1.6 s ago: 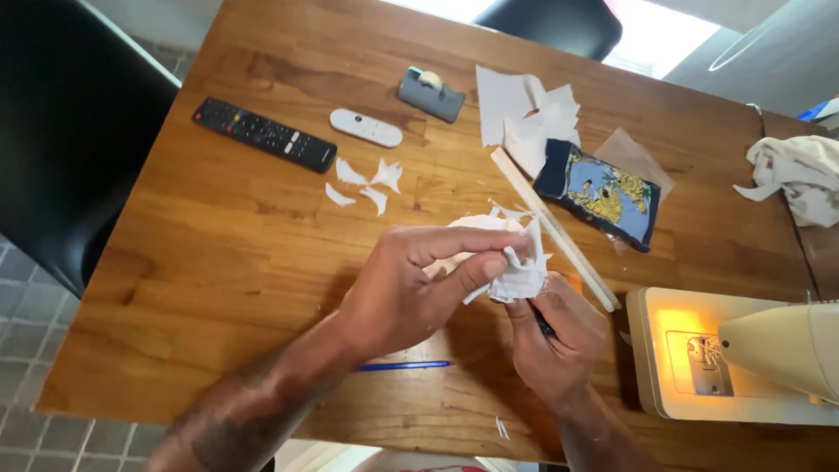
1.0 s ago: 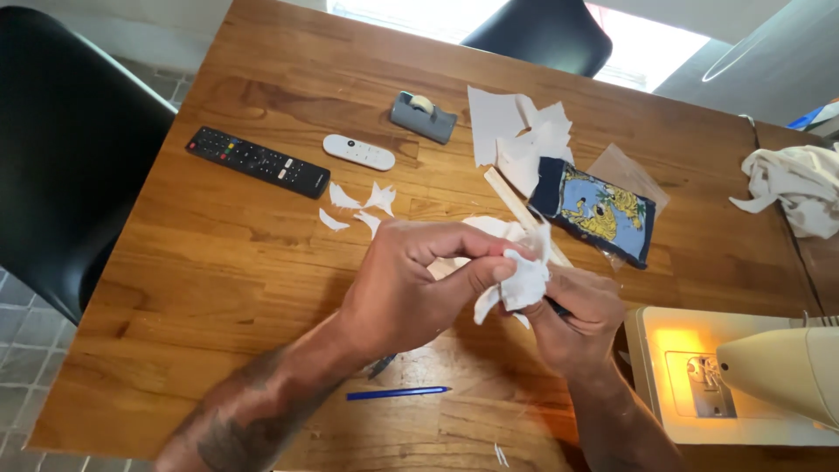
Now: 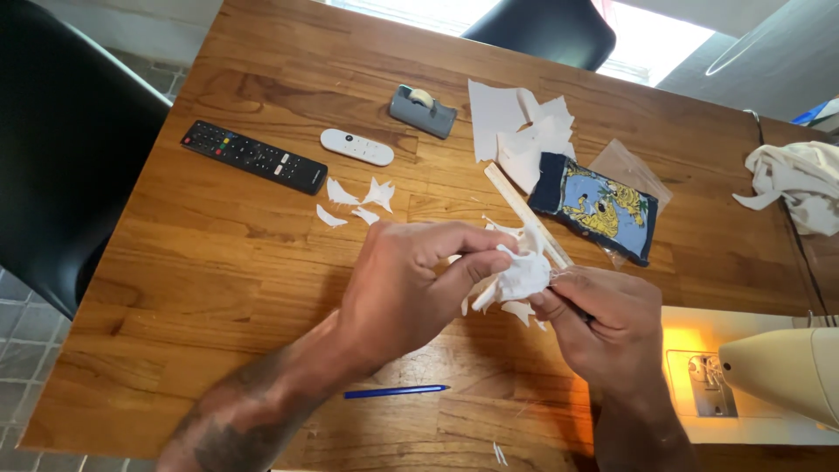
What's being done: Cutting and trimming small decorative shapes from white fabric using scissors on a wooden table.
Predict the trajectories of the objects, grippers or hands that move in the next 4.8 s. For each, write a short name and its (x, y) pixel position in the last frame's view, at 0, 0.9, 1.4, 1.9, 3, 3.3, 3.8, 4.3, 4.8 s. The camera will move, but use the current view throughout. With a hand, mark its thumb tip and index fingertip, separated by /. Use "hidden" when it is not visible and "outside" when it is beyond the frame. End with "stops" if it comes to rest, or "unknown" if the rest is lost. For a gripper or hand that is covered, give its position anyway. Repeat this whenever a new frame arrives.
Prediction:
white fabric piece with jagged edges: (522, 271) (516, 269) (524, 279) (506, 251) (516, 246) (508, 254) (509, 254) (461, 223) (478, 270)
scissors with blue-black handles: (569, 302) (558, 295) (562, 303) (524, 286) (528, 283) (540, 280) (505, 301) (493, 269) (539, 270)
left hand: (504, 258)/(508, 252) (505, 250)/(515, 240) (518, 261)/(525, 256) (501, 234)/(505, 214) (511, 228)/(514, 207) (501, 221)/(504, 221) (506, 229)/(507, 218) (453, 171)/(454, 174) (502, 240)/(502, 239)
right hand: (530, 289)/(535, 299) (516, 284)/(511, 292) (521, 286)/(515, 300) (506, 268)/(496, 284) (512, 263)/(506, 263) (514, 261)/(507, 291) (501, 276)/(491, 279) (480, 282)/(473, 286) (488, 278)/(510, 252)

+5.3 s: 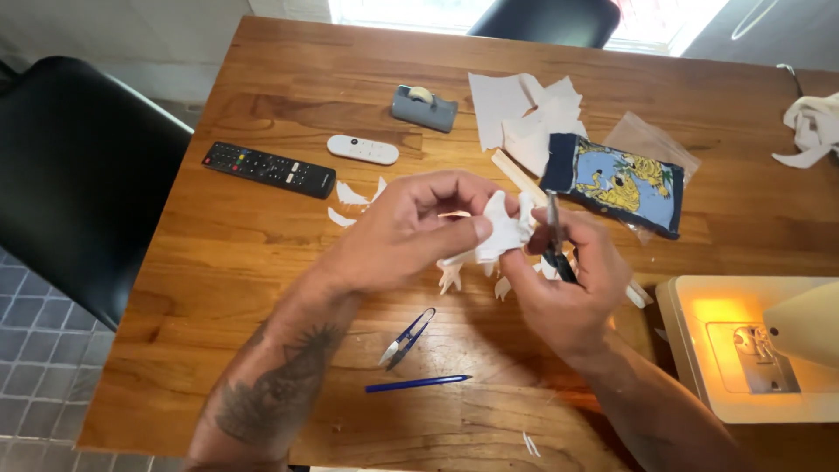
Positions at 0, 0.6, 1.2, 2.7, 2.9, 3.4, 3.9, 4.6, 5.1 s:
white fabric piece with jagged edges: (502, 232) (505, 238) (497, 236) (474, 197) (491, 196) (497, 207) (507, 226) (517, 212) (497, 230)
scissors with blue-black handles: (556, 244) (531, 288) (562, 238) (511, 254) (516, 256) (510, 261) (508, 262) (521, 270) (533, 276)
left hand: (488, 231)/(484, 229) (498, 232)/(495, 242) (513, 274)/(511, 209) (465, 193)/(466, 188) (472, 200)/(477, 197) (493, 229)/(495, 187) (493, 217)/(502, 203) (513, 234)/(491, 173) (486, 250)/(489, 216)
right hand: (516, 238)/(547, 213) (523, 255)/(530, 246) (535, 227)/(539, 224) (514, 243)/(498, 259) (524, 243)/(503, 253) (518, 257)/(499, 262) (512, 262)/(499, 259) (527, 252)/(516, 256) (503, 264)/(500, 270)

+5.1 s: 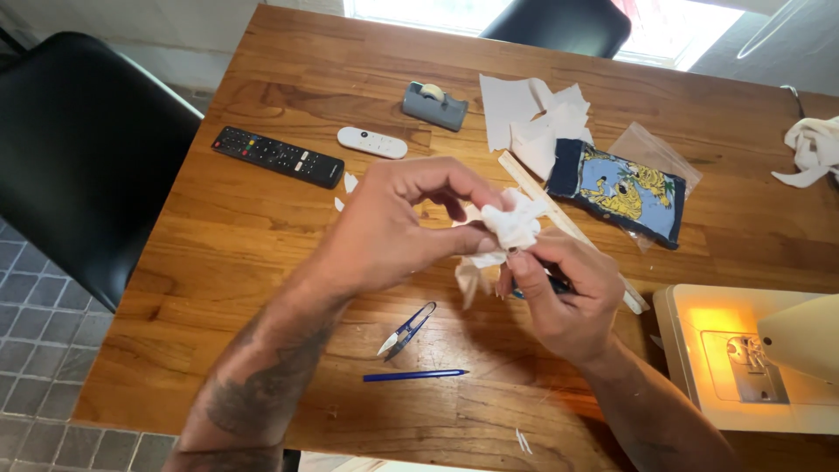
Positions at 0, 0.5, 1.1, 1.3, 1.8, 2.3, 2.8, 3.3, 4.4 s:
white fabric piece with jagged edges: (509, 226) (499, 249) (533, 259) (534, 257) (540, 249) (538, 263) (522, 252) stops
scissors with blue-black handles: (540, 273) (545, 274) (568, 292) (565, 289) (523, 289) (528, 300) (569, 284) (570, 288) (571, 292)
left hand: (496, 245)/(501, 211) (509, 223)/(514, 204) (522, 236)/(524, 215) (525, 233)/(524, 215) (525, 222)/(523, 205) (529, 244)/(529, 232) (509, 209)/(525, 203) (516, 215)/(532, 195) (520, 221)/(527, 216)
right hand: (512, 259)/(508, 265) (523, 263)/(526, 255) (523, 263)/(524, 269) (524, 260)/(520, 271) (534, 253)/(521, 271) (502, 289)/(534, 273) (530, 257)/(532, 267) (547, 255)/(541, 259) (531, 264)/(541, 253)

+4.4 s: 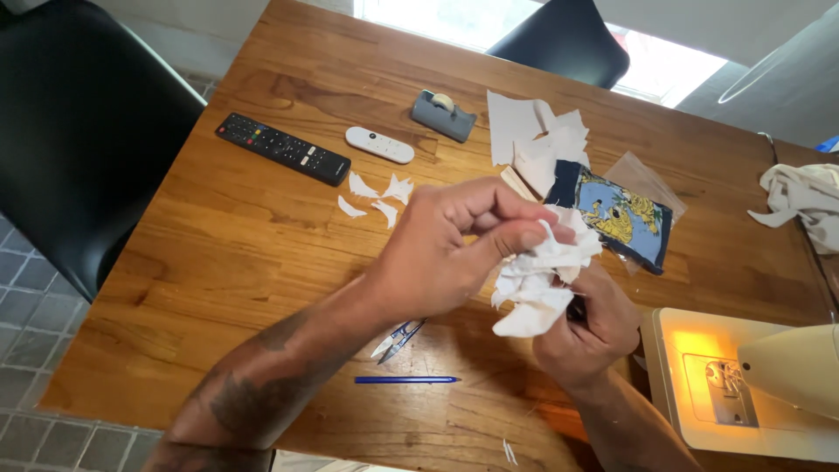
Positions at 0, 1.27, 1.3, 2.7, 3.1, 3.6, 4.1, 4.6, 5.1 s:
white fabric piece with jagged edges: (540, 269) (550, 281) (550, 281) (551, 275) (561, 275) (543, 252) (548, 268) (553, 264) (552, 277)
scissors with blue-black handles: (575, 307) (570, 283) (570, 282) (563, 280) (570, 283) (555, 265) (570, 287) (574, 291) (578, 306)
left hand: (542, 234)/(548, 230) (544, 253)/(538, 244) (545, 252)/(538, 244) (554, 248)/(540, 235) (552, 253)/(531, 244) (533, 217)/(544, 201) (544, 239)/(548, 224) (541, 242)/(554, 232) (548, 263)/(547, 258)
right hand: (539, 276)/(549, 267) (527, 294)/(550, 256) (531, 293)/(551, 250) (516, 285)/(544, 274) (519, 291)/(556, 254) (507, 279)/(539, 251) (520, 277)/(541, 265) (527, 279)/(543, 272) (529, 285)/(541, 285)

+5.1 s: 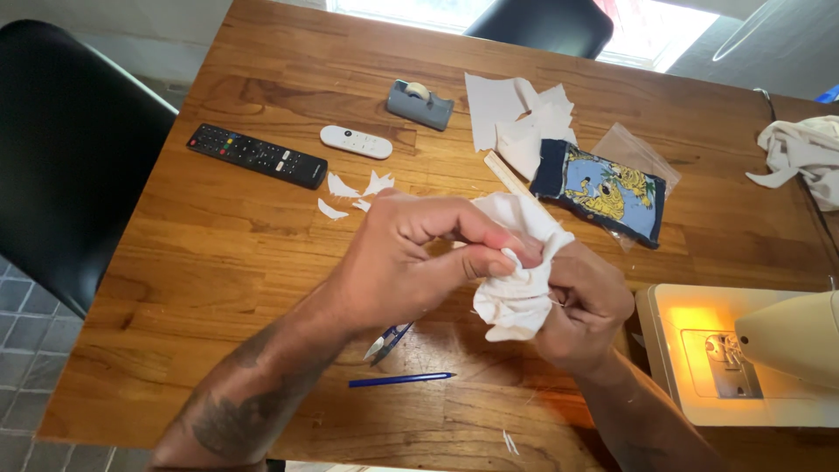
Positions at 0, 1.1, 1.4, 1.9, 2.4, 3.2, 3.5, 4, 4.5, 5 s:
white fabric piece with jagged edges: (519, 275) (480, 260) (483, 256) (484, 253) (485, 253) (501, 255) (497, 256) (511, 274) (500, 272) (500, 281)
scissors with blue-black handles: (558, 298) (536, 268) (533, 270) (513, 260) (516, 264) (537, 263) (535, 268) (539, 281) stops
left hand: (512, 261)/(513, 255) (486, 221)/(487, 206) (487, 205)/(498, 188) (489, 217)/(491, 197) (490, 215)/(489, 164) (508, 221)/(510, 192) (497, 220)/(500, 205) (511, 238)/(508, 231) (493, 241)/(497, 231) (501, 249)/(499, 237)
right hand: (506, 280)/(520, 279) (507, 251)/(512, 249) (514, 254)/(516, 249) (506, 265)/(503, 264) (504, 263)/(500, 261) (504, 252)/(507, 258) (503, 255)/(507, 257) (489, 283)/(506, 276) (505, 267)/(507, 269) (505, 276)/(508, 283)

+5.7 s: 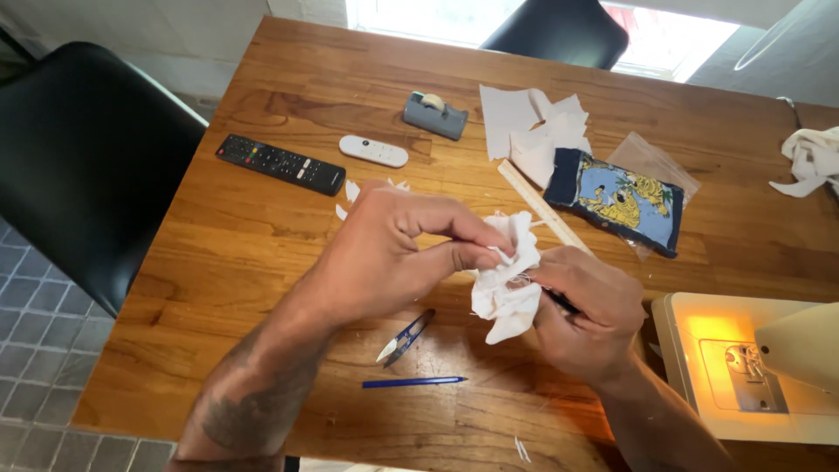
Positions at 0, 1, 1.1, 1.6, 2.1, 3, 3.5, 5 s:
white fabric piece with jagged edges: (506, 275) (500, 262) (507, 251) (457, 219) (491, 251) (502, 283) (479, 235) (524, 237)
scissors with blue-black handles: (548, 294) (540, 279) (540, 276) (563, 275) (576, 265) (588, 240) (504, 283) (511, 298)
left hand: (498, 255)/(504, 252) (486, 226)/(500, 204) (487, 225)/(487, 211) (446, 152)/(445, 149) (504, 207)/(503, 205) (498, 249)/(498, 248) (482, 197)/(482, 195) (508, 234)/(518, 222)
right hand: (515, 276)/(517, 279) (510, 277)/(510, 267) (506, 271)/(504, 279) (517, 261)/(518, 267) (503, 255)/(527, 237) (531, 242)/(541, 211) (504, 284)/(466, 305) (514, 283)/(486, 316)

